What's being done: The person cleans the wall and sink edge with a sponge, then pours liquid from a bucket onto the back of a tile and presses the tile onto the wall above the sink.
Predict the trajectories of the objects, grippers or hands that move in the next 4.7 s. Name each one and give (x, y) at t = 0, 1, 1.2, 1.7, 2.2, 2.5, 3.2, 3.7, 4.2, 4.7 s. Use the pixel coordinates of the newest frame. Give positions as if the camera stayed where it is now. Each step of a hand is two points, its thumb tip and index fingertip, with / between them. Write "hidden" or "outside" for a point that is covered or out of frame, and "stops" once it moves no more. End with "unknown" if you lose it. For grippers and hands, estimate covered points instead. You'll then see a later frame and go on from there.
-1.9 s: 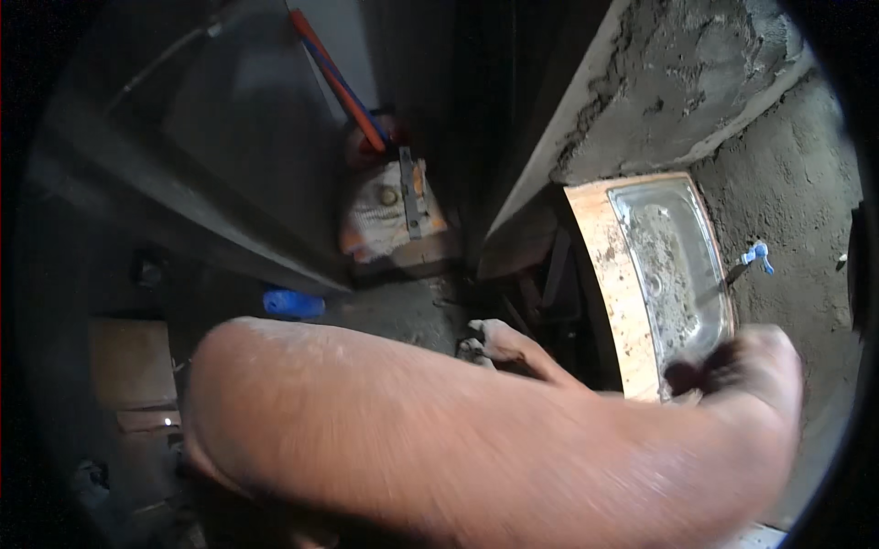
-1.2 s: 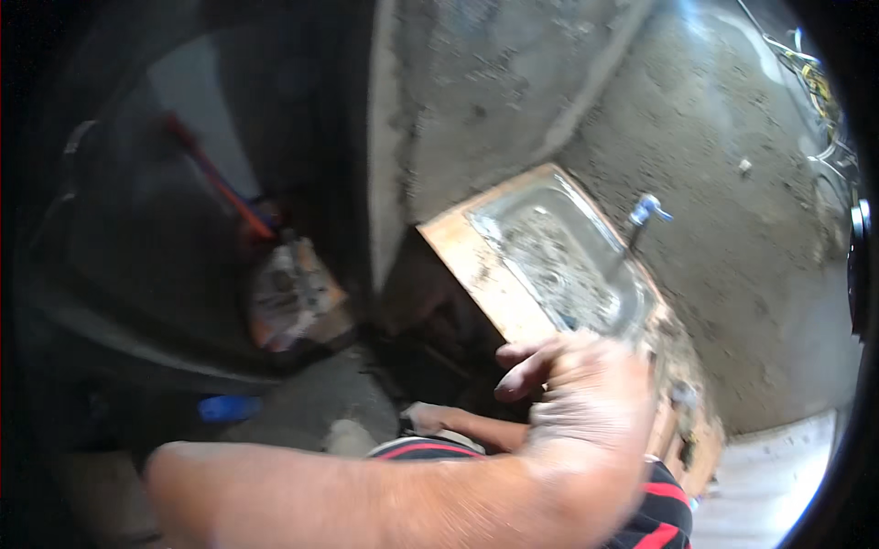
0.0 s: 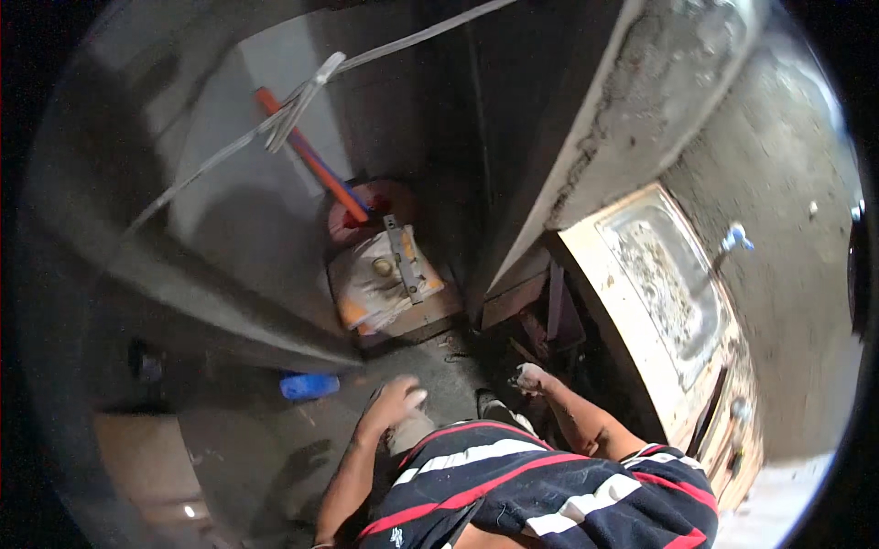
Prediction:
left hand: (422, 396)/(416, 382) (683, 504)/(679, 496) (641, 373)/(660, 353) (428, 333)/(422, 332) (458, 313)/(463, 312) (562, 373)/(539, 378) (506, 358)/(519, 343) (510, 340)/(511, 328) (503, 356)/(493, 349) (535, 431)/(534, 417)
right hand: (511, 380)/(513, 386) (544, 443)/(544, 445) (548, 446)/(546, 449) (529, 457)/(529, 459) (530, 445)/(536, 446) (579, 439)/(585, 441) (453, 505)/(454, 509) (554, 498)/(546, 505) outside outside

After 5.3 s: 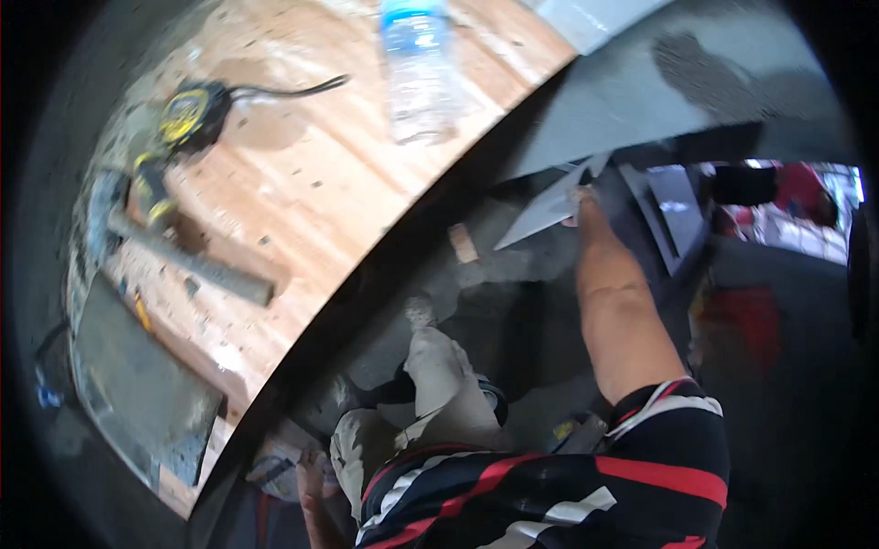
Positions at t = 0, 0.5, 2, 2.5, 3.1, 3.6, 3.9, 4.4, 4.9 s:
large white ribbed ceramic tile: (549, 206) (572, 247) (706, 423) hidden hidden hidden hidden hidden hidden
left hand: (328, 460)/(320, 446) (351, 410)/(339, 391) outside unknown
right hand: (570, 186)/(571, 190) (593, 273)/(592, 274) (633, 403)/(642, 367) outside unknown

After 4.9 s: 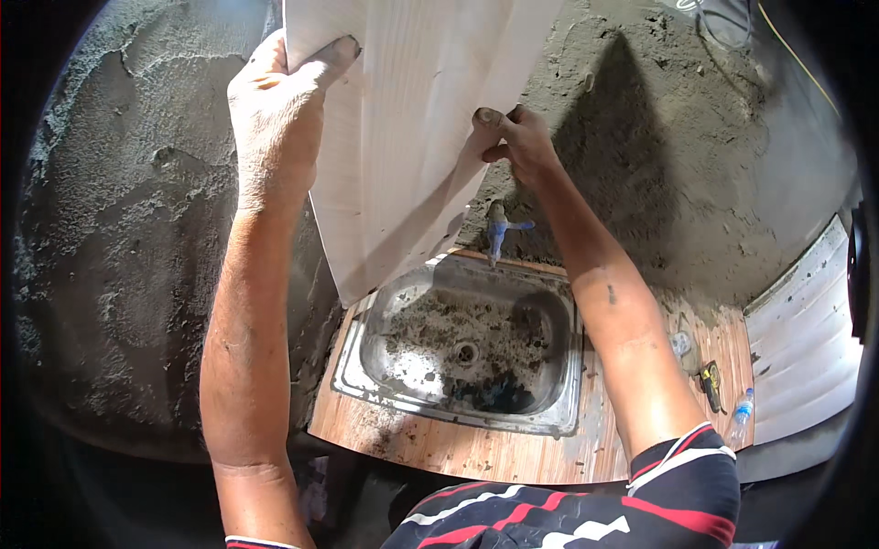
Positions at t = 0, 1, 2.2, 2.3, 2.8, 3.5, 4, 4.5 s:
large white ribbed ceramic tile: (405, 110) (439, 98) (415, 118) (408, 117) (402, 117) (401, 118) (430, 111) (438, 108)
left hand: (351, 41)/(333, 29) (378, 33)/(368, 25) (345, 29)/(328, 24) (339, 33)/(324, 27) (330, 49)/(313, 42) (323, 49)/(312, 40) (357, 42)/(346, 32) (352, 20)/(351, 15)
right hand: (479, 113)/(483, 116) (504, 116)/(512, 124) (541, 209)/(542, 201) (526, 197)/(529, 185) (516, 183)/(509, 177) (485, 150)/(491, 148) (500, 153)/(509, 149) (503, 148)/(515, 147)

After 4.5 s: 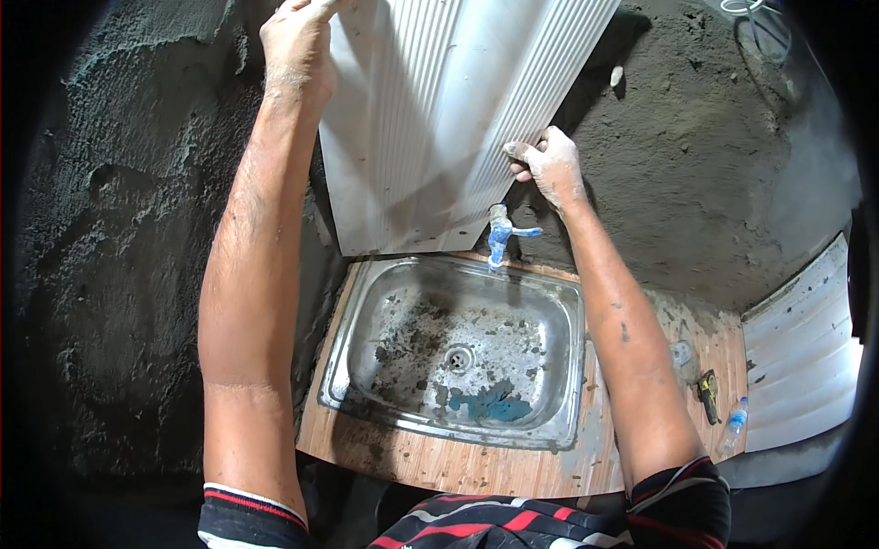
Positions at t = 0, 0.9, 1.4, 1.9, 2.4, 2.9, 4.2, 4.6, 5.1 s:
left hand: outside (321, 1)/outside outside outside/(335, 5) outside/(349, 16) outside/(320, 15) outside outside outside
right hand: (511, 144)/(523, 143) (505, 139)/(520, 140) (507, 138)/(523, 140) (503, 138)/(517, 141) (500, 138)/(518, 141) (499, 136)/(522, 136) (499, 179)/(516, 163) (495, 174)/(514, 171) (502, 175)/(519, 173)

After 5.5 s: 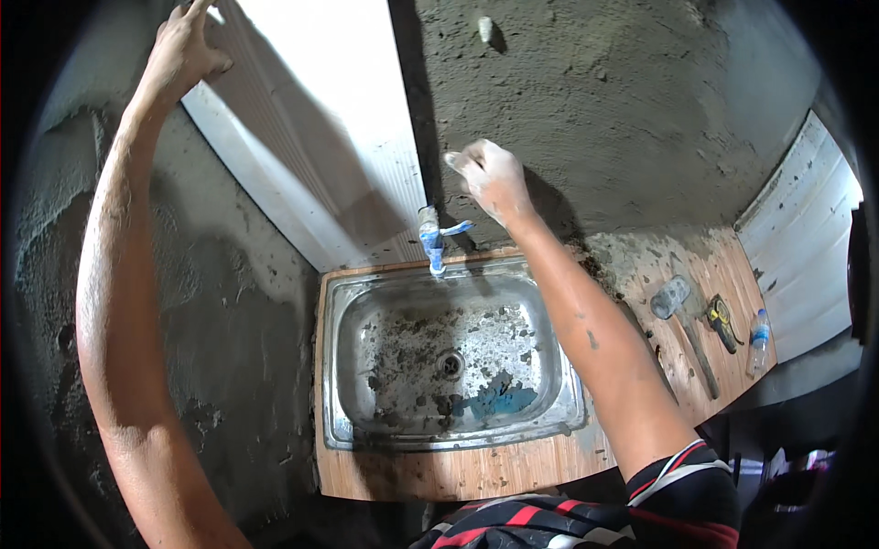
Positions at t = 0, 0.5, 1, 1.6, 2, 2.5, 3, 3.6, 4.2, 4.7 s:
left hand: (216, 49)/outside (212, 65)/(211, 1) (203, 58)/outside (222, 57)/outside (240, 71)/(194, 67) (281, 140)/(223, 145) (267, 146)/(222, 144) (278, 149)/(231, 143) (355, 201)/(305, 169) (365, 209)/(314, 173)
right hand: (448, 157)/(461, 167) (423, 276)/(423, 274) (389, 260)/(392, 256) (381, 255)/(382, 258) (382, 259)/(385, 253) (430, 308)/(434, 302) (386, 146)/(399, 136) (379, 135)/(391, 126) (409, 141)/(432, 138) (483, 313)/(492, 313)

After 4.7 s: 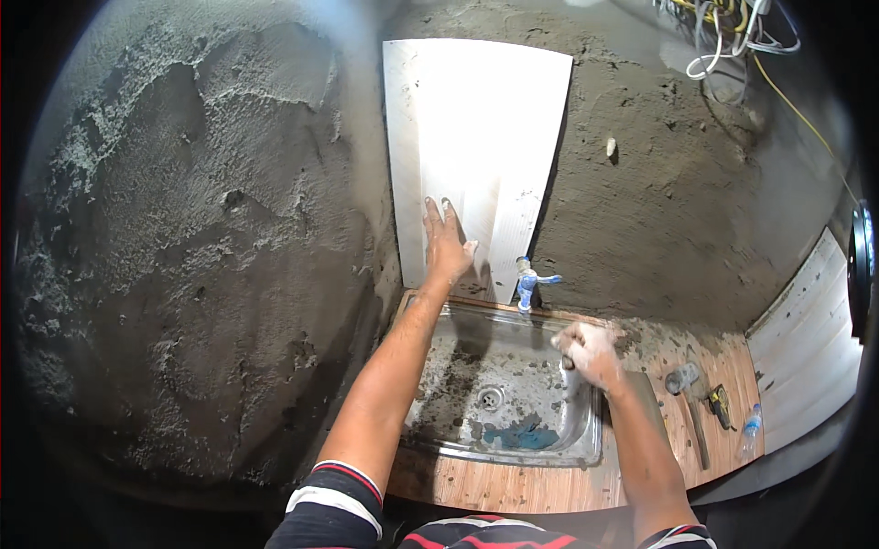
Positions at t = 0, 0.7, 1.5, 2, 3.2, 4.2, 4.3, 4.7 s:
large white ribbed ceramic tile: (471, 167) (462, 152) (470, 169) (476, 167) (472, 167) (468, 166) (461, 164) (490, 170)
left hand: (474, 244)/(445, 200) (430, 241)/(411, 203) (431, 264)/(408, 239) (449, 251)/(419, 260) (460, 251)/(410, 255) (458, 252)/(422, 217) (440, 259)/(406, 225) (430, 269)/(416, 250)
right hand: (558, 340)/(561, 344) (549, 483)/(549, 485) (607, 390)/(604, 389) (552, 208)/(555, 207) (535, 207)/(547, 205) (567, 237)/(574, 244) (590, 273)/(590, 286) (599, 394)/(597, 401)

